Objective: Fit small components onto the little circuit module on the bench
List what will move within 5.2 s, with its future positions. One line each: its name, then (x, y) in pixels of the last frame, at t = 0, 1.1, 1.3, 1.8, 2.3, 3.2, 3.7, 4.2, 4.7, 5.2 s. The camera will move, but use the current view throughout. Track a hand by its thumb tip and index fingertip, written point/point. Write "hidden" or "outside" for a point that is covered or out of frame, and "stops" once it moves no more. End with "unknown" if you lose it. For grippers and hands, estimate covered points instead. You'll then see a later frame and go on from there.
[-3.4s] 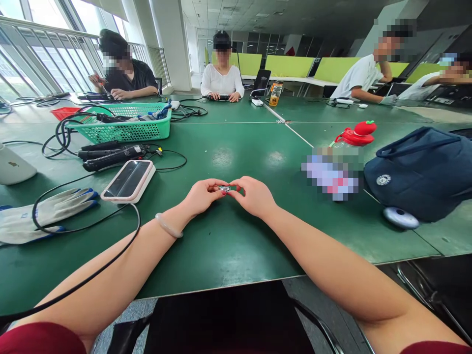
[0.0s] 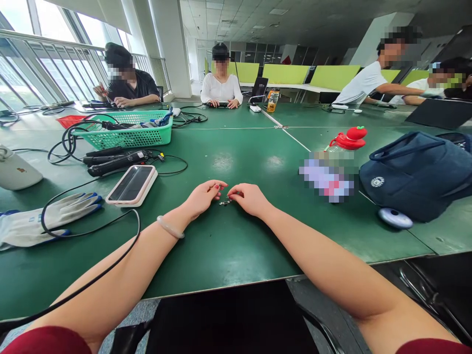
left hand: (221, 186)/(227, 187) (223, 189)/(228, 186) (224, 192)/(232, 184) (221, 194)/(231, 185) (227, 198)/(233, 185) (221, 194)/(226, 190) (222, 195)/(227, 189) stops
right hand: (230, 196)/(227, 198) (229, 195)/(227, 193) (229, 194)/(230, 189) (231, 193)/(231, 188) (232, 194)/(230, 189) (230, 201)/(232, 203) (233, 197)/(233, 201) stops

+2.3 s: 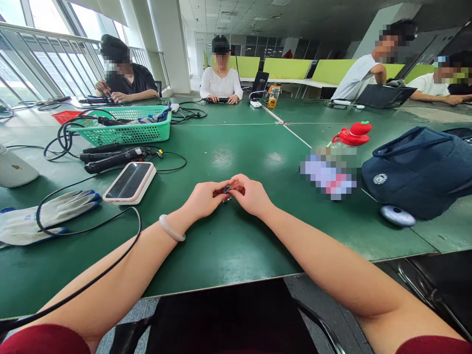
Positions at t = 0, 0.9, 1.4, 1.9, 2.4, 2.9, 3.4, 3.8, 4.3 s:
left hand: (227, 195)/(233, 182) (221, 191)/(226, 187) (222, 193)/(227, 186) (221, 192)/(225, 185) (223, 194)/(223, 187) (223, 194)/(223, 188) (224, 197)/(223, 191) (230, 199)/(226, 191) (224, 195)/(222, 188)
right hand: (232, 191)/(230, 186) (230, 198)/(233, 200) (233, 194)/(234, 198) (228, 194)/(234, 197) (236, 190)/(236, 196) (236, 196)/(237, 198) (235, 193)/(235, 196) (230, 189)/(228, 192) (232, 191)/(230, 194)

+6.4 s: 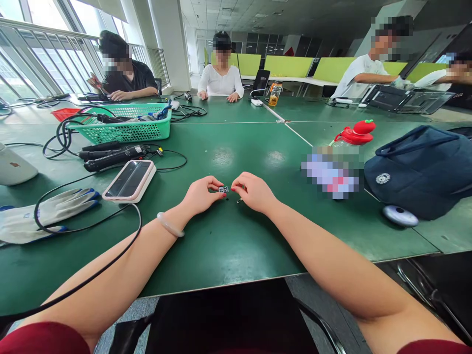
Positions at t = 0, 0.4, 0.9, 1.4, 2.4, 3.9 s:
right hand: (233, 187)/(233, 191) (229, 196)/(229, 199) (230, 187)/(229, 190) (231, 186)/(230, 188) (237, 197)/(240, 200) (232, 189)/(231, 194)

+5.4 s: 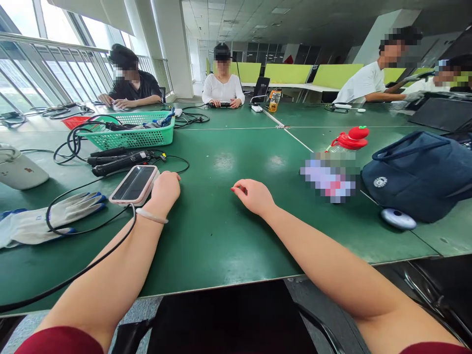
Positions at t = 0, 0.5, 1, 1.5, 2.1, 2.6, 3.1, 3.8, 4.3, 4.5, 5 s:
small blue circuit module: hidden hidden hidden hidden hidden hidden (218, 188) (227, 192) stops
right hand: (233, 188)/(234, 192) (234, 188)/(234, 192) (230, 198)/(229, 197) (227, 204)/(225, 195) (222, 203)/(221, 202) (230, 201)/(227, 199) (230, 200)/(229, 198) (231, 190)/(233, 195) stops

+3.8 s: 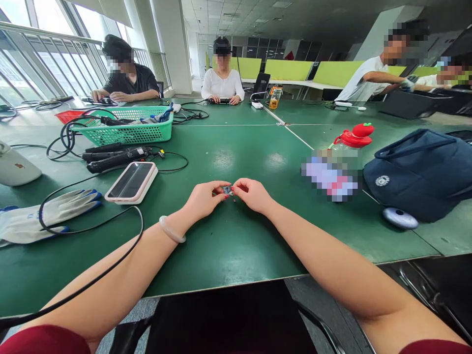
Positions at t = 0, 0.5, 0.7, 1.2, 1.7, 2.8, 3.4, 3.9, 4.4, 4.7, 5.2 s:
small blue circuit module: (227, 190) (227, 190) (227, 190) (228, 191) (229, 192) (227, 190) (215, 186) (217, 187) (219, 192) (223, 192) (224, 195)
left hand: (227, 195)/(230, 186) (227, 195)/(232, 185) (227, 195)/(232, 185) (228, 195)/(233, 185) (229, 197)/(233, 184) (230, 197)/(233, 183) (220, 188)/(224, 188) (218, 187)/(224, 185) (221, 194)/(224, 189) (225, 197)/(225, 191) (227, 199)/(225, 193)
right hand: (231, 188)/(234, 193) (231, 188)/(235, 195) (230, 188)/(235, 195) (231, 188)/(236, 195) (230, 188)/(235, 195) (228, 190)/(232, 197) (233, 193)/(232, 196) (226, 198)/(226, 199) (230, 194)/(229, 198) (230, 190)/(228, 193) (234, 192)/(231, 195)

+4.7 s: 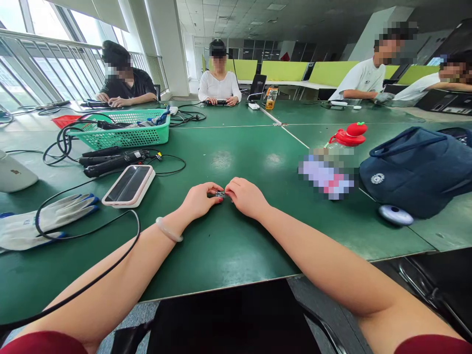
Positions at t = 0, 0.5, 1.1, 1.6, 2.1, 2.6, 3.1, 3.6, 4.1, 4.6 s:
right hand: (227, 192)/(225, 194) (231, 193)/(228, 196) (232, 199)/(233, 202) (228, 192)/(226, 196) (228, 193)/(226, 197) (228, 195)/(224, 197) (222, 203)/(222, 205) (226, 189)/(227, 191) (229, 189)/(228, 193) (229, 190)/(227, 193)

